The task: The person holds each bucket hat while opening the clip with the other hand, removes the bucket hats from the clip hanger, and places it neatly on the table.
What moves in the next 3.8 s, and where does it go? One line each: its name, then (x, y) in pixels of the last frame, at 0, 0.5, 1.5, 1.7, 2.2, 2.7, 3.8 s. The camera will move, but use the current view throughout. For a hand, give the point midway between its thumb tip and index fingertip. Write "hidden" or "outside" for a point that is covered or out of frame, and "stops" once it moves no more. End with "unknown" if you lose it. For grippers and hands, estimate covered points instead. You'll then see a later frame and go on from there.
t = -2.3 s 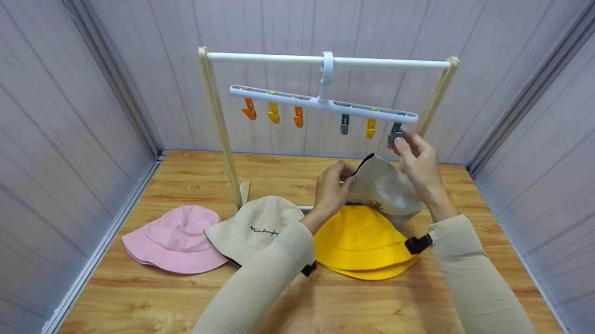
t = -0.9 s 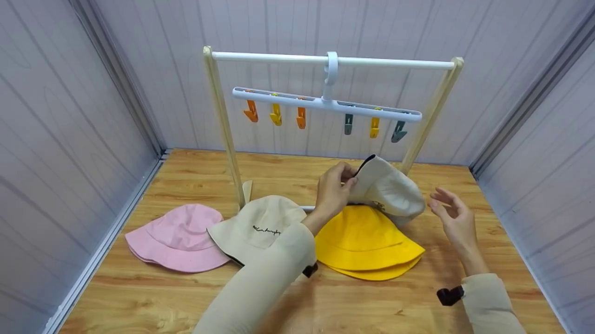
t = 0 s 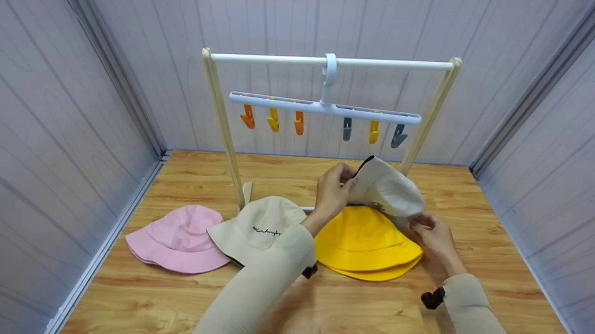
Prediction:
light grey bucket hat: (386, 190) (385, 188) (399, 184) (408, 189) (426, 209) (441, 231) (441, 242)
left hand: (354, 175) (349, 172) (350, 168) (354, 175) (368, 199) (386, 231) (406, 261)
right hand: (409, 216) (413, 209) (447, 185) (458, 185) (479, 194) (481, 202) (464, 204)

